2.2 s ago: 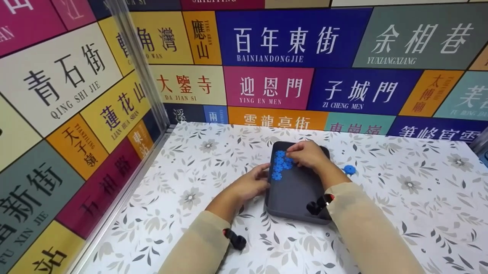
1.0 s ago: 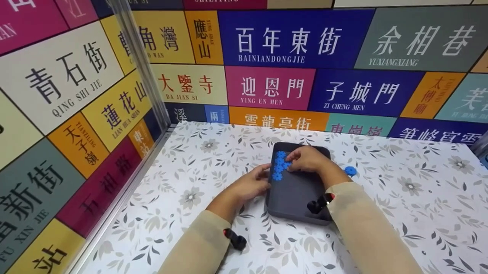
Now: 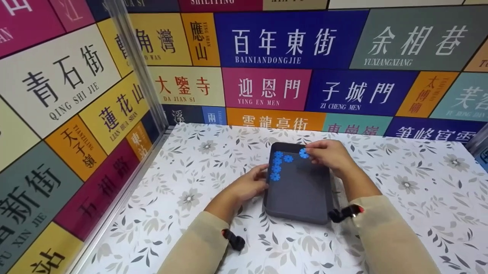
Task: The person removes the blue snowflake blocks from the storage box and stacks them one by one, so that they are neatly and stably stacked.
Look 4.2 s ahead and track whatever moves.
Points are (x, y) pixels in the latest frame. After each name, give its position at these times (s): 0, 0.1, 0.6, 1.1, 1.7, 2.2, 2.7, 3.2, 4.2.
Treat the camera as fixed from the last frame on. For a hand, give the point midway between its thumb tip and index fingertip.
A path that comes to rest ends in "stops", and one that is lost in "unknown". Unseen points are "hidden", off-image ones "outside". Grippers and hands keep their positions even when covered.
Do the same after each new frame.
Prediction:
blue snowflake block: (304, 153) (311, 153) (346, 159) (350, 167) stops
right hand: (311, 146) (317, 145) (352, 152) (356, 161) (357, 162) (358, 161) (358, 159) (337, 148) (296, 148)

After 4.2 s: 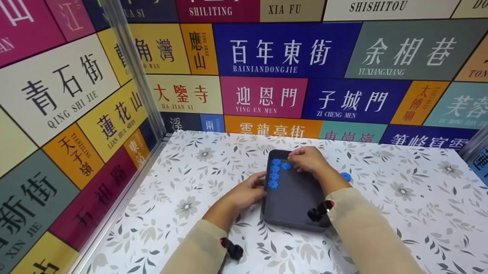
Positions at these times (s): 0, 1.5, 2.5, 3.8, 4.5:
blue snowflake block: (286, 165) (285, 166) (295, 156) (347, 171) (347, 174)
right hand: (293, 155) (291, 163) (301, 150) (353, 165) (355, 168)

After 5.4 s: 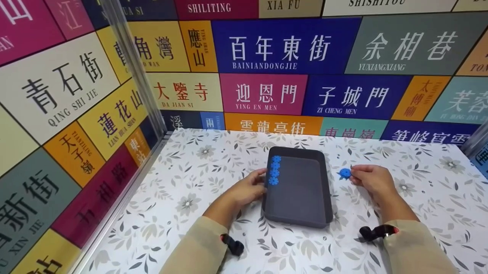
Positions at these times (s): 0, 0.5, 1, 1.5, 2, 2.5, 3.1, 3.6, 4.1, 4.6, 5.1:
blue snowflake block: (274, 180) (274, 180) (274, 180) (274, 180) (274, 180) (274, 180) (273, 181) (272, 181) (274, 179) (274, 178) (275, 168)
right hand: (355, 166) (355, 165) (340, 152) (311, 143) (287, 148) (279, 164) (279, 176) (280, 178) (280, 177) (281, 174) (281, 162)

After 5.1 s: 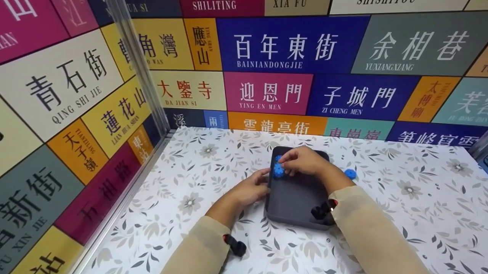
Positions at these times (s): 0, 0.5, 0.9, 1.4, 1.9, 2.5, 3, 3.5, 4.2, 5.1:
blue snowflake block: (278, 168) (303, 159) (334, 163) (352, 167) (352, 171) (351, 172) (350, 173) (350, 173) hidden (350, 173)
right hand: (285, 162) (310, 153) (343, 156) (359, 162) (359, 165) (360, 166) (360, 166) (360, 165) (334, 150) (291, 144)

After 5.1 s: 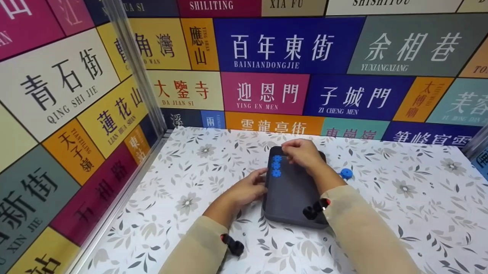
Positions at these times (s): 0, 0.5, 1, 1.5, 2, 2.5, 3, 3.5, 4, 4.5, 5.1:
blue snowflake block: (276, 173) (276, 173) (276, 173) (275, 173) (275, 174) (275, 172) (276, 168) (278, 148) (307, 144) (345, 156) (350, 167)
right hand: (288, 144) (281, 154) (280, 166) (280, 170) (280, 171) (280, 169) (280, 160) (286, 140) (313, 137) (353, 149) (358, 160)

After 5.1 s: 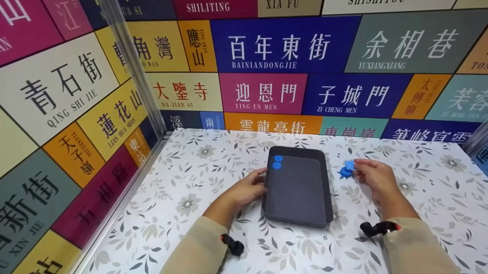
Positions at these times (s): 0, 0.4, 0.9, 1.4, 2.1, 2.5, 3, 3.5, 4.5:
right hand: (357, 159) (355, 160) (355, 162) (356, 162) (344, 148) (319, 141) (292, 138) (287, 141) (282, 162)

